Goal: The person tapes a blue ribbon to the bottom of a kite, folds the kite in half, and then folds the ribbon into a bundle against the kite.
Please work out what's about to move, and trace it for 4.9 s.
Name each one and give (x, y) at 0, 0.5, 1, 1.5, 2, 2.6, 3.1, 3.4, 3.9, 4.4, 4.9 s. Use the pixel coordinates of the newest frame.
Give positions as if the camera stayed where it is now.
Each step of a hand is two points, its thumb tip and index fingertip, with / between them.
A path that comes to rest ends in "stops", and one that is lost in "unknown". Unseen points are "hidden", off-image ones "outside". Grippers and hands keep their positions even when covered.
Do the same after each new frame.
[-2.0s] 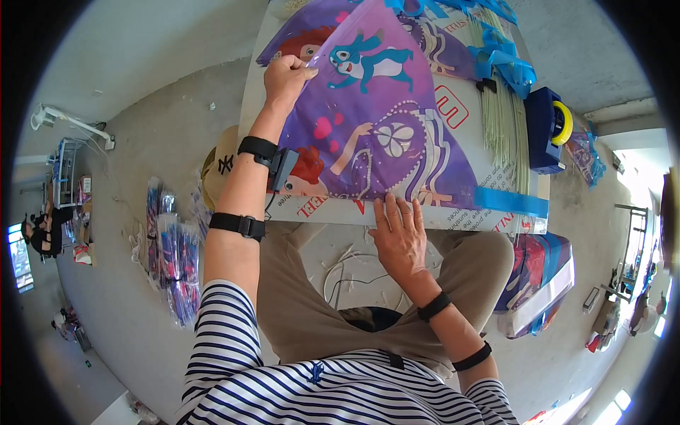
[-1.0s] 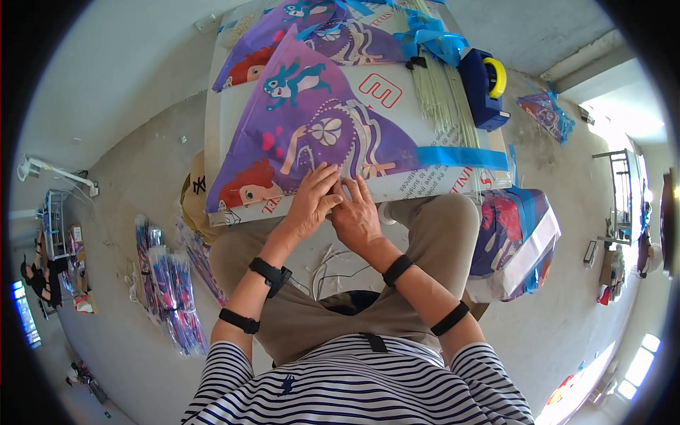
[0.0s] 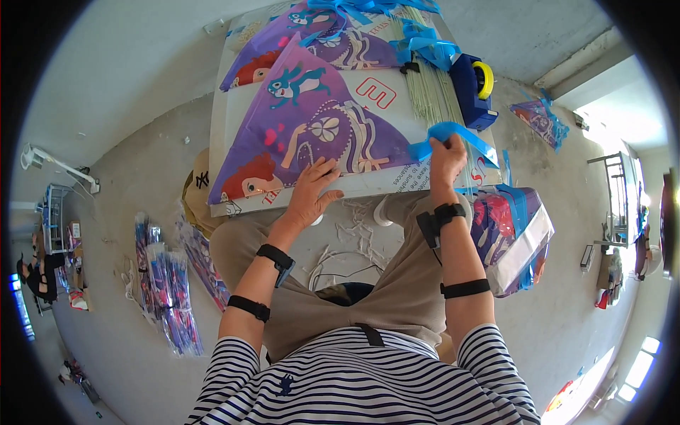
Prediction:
long blue ribbon: (455, 131) (440, 152) (440, 151) (440, 154) (456, 155) (450, 153) (417, 126) (281, 124) (265, 171) (293, 171) (300, 171)
right hand: (433, 140)/(436, 139) (392, 163)/(390, 159) (386, 167)/(390, 161) (370, 178)/(383, 158) (368, 177)/(382, 153) (365, 179)/(378, 160) (370, 180)/(384, 153) (373, 179)/(384, 152) unknown

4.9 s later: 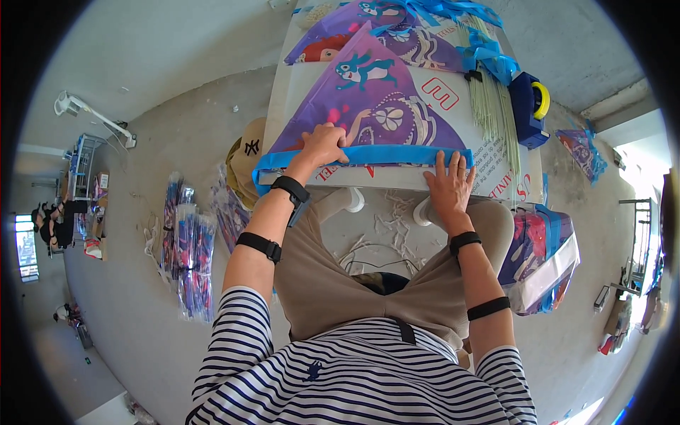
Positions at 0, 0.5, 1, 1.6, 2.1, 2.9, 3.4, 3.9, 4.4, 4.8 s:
right hand: (429, 175)/(444, 152) (430, 176)/(446, 153) (431, 176)/(453, 152) (474, 174)/(477, 142) (474, 168)/(467, 145) (470, 168)/(466, 140) (466, 158)/(466, 148) (471, 152)/(468, 150) stops

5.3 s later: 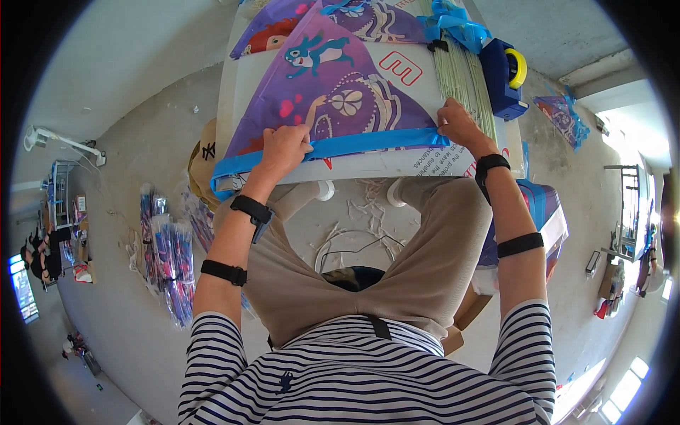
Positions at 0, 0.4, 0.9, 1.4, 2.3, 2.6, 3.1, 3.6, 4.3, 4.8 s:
long blue ribbon: (333, 145) (338, 146) (339, 145) (341, 144) (293, 154) stops
left hand: (308, 148)/(302, 145) (316, 150)/(321, 146) (318, 157)/(322, 142) (318, 158)/(323, 144) (276, 164)/(273, 157) (228, 162)/(232, 170) (215, 169)/(215, 177) (218, 163)/(221, 173) (241, 156)/(245, 163) (263, 148)/(264, 159)
right hand: (442, 132)/(441, 128) (444, 127)/(437, 123) (360, 162)/(368, 129) (405, 153)/(434, 129) (333, 178)/(331, 146) (334, 177)/(330, 146) unknown

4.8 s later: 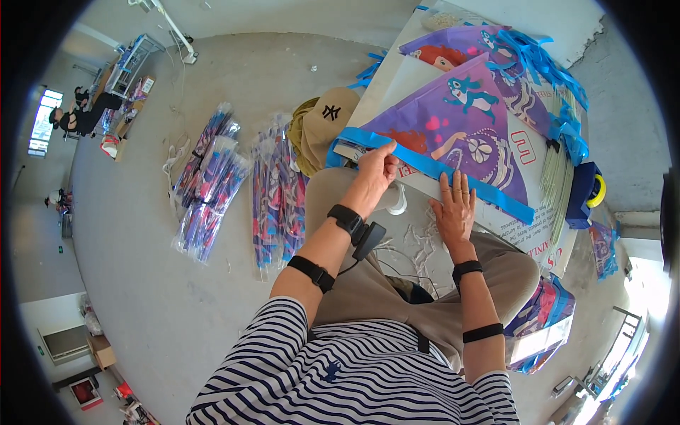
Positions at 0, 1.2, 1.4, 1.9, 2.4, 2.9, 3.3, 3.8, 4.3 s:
long blue ribbon: (415, 159) (436, 153) (437, 158) (410, 157) (412, 159) (419, 161) (422, 164) (408, 157) (411, 159)
left hand: (394, 142)/(389, 151) (432, 153)/(426, 154) (435, 154)/(428, 156) (378, 107)/(376, 105) (390, 138)/(379, 141) (411, 175)/(408, 176) (413, 155)/(399, 159) (395, 148)/(384, 156) (403, 156)/(395, 151)

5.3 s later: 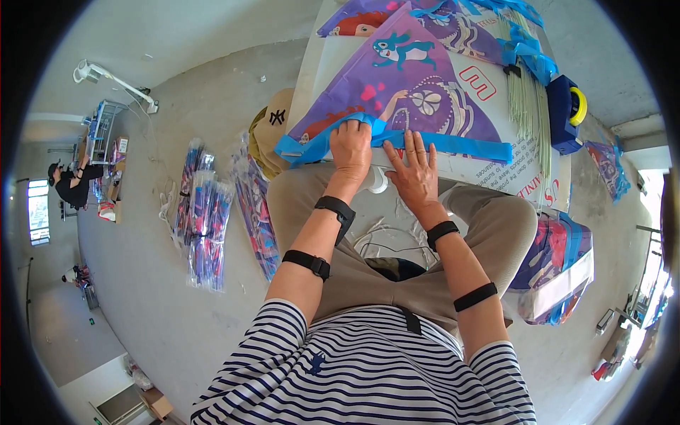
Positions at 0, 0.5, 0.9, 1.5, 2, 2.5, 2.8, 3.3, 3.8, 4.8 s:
left hand: (360, 134)/(364, 126) (362, 137)/(362, 132) (366, 139)/(363, 136) (368, 137)/(362, 136) (370, 138)/(366, 138) (372, 141)/(369, 142) (372, 145)/(373, 142) (359, 136)/(359, 134) (355, 138)/(345, 127) (352, 128)/(353, 120)

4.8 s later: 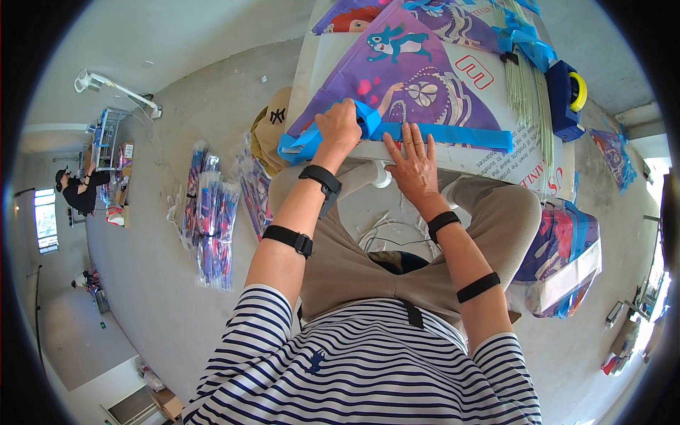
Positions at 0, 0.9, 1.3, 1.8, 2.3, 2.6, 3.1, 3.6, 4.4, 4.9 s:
long blue ribbon: (372, 123) (383, 127) (384, 127) (381, 127) (374, 125) (379, 124) (414, 123) (414, 124) (470, 133) (472, 136)
left hand: (350, 123)/(351, 115) (372, 138)/(370, 132) (371, 140)/(371, 138) (368, 149)/(373, 138) (369, 150)/(374, 140) (370, 150)/(375, 139) (365, 150)/(372, 137) (370, 149)/(376, 136) (385, 156)/(379, 129) (403, 175)/(407, 132)
right hand: (389, 168)/(385, 134) (388, 168)/(385, 134) (389, 168)/(386, 135) (391, 152)/(402, 120) (384, 131)/(386, 106) (400, 122)/(398, 109) (459, 132)/(458, 123) (468, 112)/(469, 102) (560, 133)/(554, 134) (555, 137)/(555, 148)

